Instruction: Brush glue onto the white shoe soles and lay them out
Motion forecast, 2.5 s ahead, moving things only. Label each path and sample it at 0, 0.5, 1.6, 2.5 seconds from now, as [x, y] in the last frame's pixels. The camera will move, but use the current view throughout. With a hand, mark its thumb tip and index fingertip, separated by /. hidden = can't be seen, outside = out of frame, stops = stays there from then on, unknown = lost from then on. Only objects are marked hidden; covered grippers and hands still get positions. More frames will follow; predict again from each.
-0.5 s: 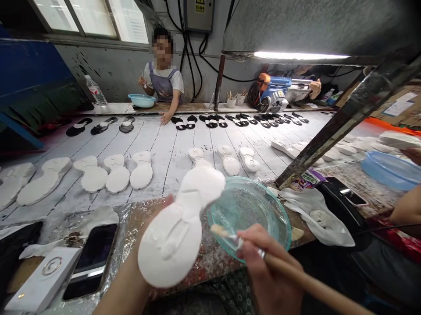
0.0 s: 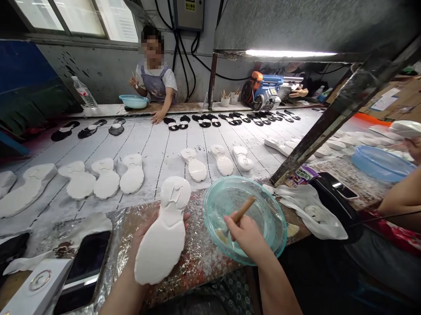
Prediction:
wooden-handled glue brush: [237, 217] [251, 235] [201, 308] [247, 262]
white shoe sole: [164, 230] [183, 220] [164, 216] [177, 226]
left hand: [162, 211]/[186, 215] [176, 220]/[188, 206] [148, 202]/[180, 199] [170, 203]/[185, 196]
right hand: [225, 218]/[232, 231] [227, 224]/[217, 230] [201, 303]/[190, 306] [227, 243]/[217, 237]

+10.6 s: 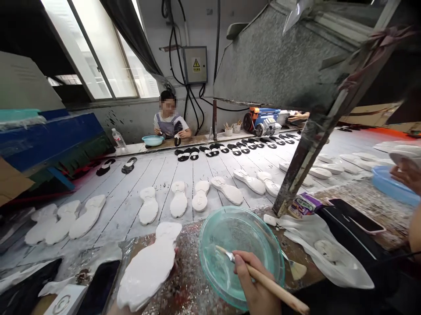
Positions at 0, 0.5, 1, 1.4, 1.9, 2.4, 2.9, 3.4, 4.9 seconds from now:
wooden-handled glue brush: [260, 277] [249, 262] [249, 266] [256, 264] [258, 264] [248, 258] [233, 253] [241, 252] [228, 288]
white shoe sole: [127, 234] [121, 229] [92, 219] stops
white shoe sole: [201, 195] [201, 195] [201, 195] [190, 200] [154, 253] [166, 249] [166, 244] [164, 252] [182, 242]
right hand: [236, 259]/[232, 259] [230, 255]/[230, 254] [231, 250]/[232, 250] [234, 253]/[238, 251] [236, 253]/[240, 252] [232, 249]/[234, 253] [225, 256]/[228, 265] [228, 254]/[228, 263] [207, 272]/[203, 267]

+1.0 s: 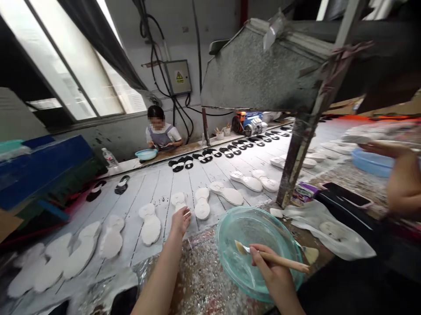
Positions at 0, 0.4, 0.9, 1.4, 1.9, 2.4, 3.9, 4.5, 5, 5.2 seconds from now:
wooden-handled glue brush: [271, 257] [277, 254] [278, 254] [269, 250] [252, 249] [259, 247] [260, 281] [244, 314] outside outside
white shoe sole: [202, 203] [200, 206] [184, 263] [193, 258] [192, 253] [192, 261] [208, 246] [205, 237] [204, 238] [199, 239]
left hand: [183, 205]/[185, 204] [204, 202]/[205, 203] [188, 253]/[205, 255] [188, 251]/[202, 251] [187, 247]/[201, 243] [187, 252]/[203, 247] [186, 238]/[203, 234] [179, 235]/[196, 230] [179, 244]/[193, 232] [173, 240]/[189, 230]
right hand: [252, 246]/[251, 247] [255, 248]/[257, 247] [256, 249]/[258, 247] [252, 246]/[254, 249] [245, 254]/[250, 263] [247, 252]/[249, 261] [237, 271]/[232, 267] [224, 296]/[221, 291] outside/[199, 314] [207, 311]/[203, 306]

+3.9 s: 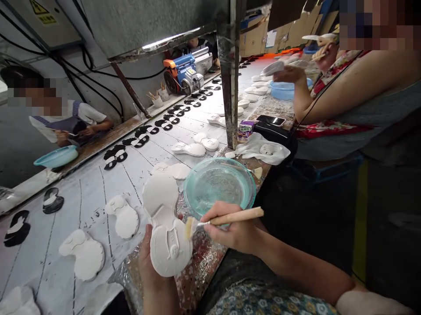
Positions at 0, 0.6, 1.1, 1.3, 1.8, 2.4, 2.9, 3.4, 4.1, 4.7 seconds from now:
wooden-handled glue brush: [225, 220] [219, 254] [205, 299] [213, 271] [225, 252] [220, 232] [215, 198] [211, 214] [210, 280] [224, 240]
white shoe sole: [166, 224] [155, 220] [147, 223] [146, 226] [165, 225] [175, 230] [174, 252] [166, 236] [155, 230] [162, 237]
left hand: [150, 228]/[167, 213] [137, 231]/[157, 214] [137, 240]/[152, 218] [128, 242]/[148, 219] [145, 232]/[165, 219] [158, 229]/[173, 221] [143, 242]/[167, 225] [146, 238]/[165, 219] [130, 235]/[152, 215] [143, 229]/[166, 212]
right hand: [205, 224]/[200, 224] [198, 253]/[194, 252] [181, 293]/[177, 289] [185, 278]/[181, 277] [199, 250]/[195, 257] [200, 229]/[197, 235] [210, 202]/[218, 206] [195, 212]/[194, 220] [187, 283]/[177, 281] [199, 237]/[199, 246]

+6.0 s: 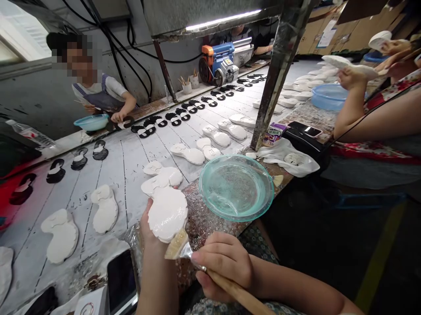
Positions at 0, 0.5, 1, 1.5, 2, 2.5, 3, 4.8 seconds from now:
wooden-handled glue brush: [216, 278] [236, 240] [237, 223] [245, 218] [241, 215] [236, 233] [230, 221] [237, 257]
white shoe sole: [164, 207] [166, 214] [175, 219] [175, 225] [184, 224] [193, 218] [190, 221] hidden
left hand: [154, 199]/[169, 186] [162, 195]/[181, 188] [173, 196]/[195, 196] [174, 203]/[191, 201] [179, 202]/[196, 198] [185, 202]/[193, 196] [183, 205]/[189, 202] unknown
right hand: [200, 277]/[191, 259] [217, 245]/[209, 242] [230, 230]/[222, 229] [236, 222]/[227, 222] [229, 220]/[220, 217] [220, 237]/[210, 234] [218, 228]/[209, 228] [223, 251]/[213, 245]

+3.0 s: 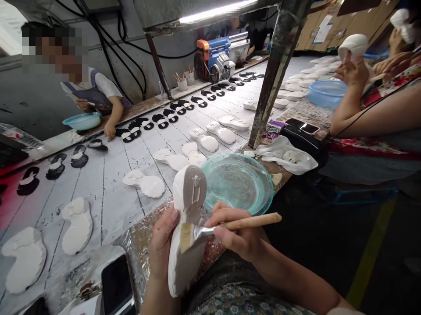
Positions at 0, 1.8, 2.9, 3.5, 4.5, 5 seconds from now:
wooden-handled glue brush: [230, 227] [238, 268] [245, 252] [258, 223] [227, 191] [238, 195]
white shoe sole: [187, 229] hidden [167, 222] [62, 241] stops
white shoe sole: [194, 154] [194, 154] [194, 154] [194, 154] [175, 186] [188, 207]
right hand: [218, 235]/[208, 236] [223, 260]/[212, 257] [225, 240]/[213, 238] [239, 217]/[231, 220] [222, 198]/[227, 203] [227, 196]/[225, 207]

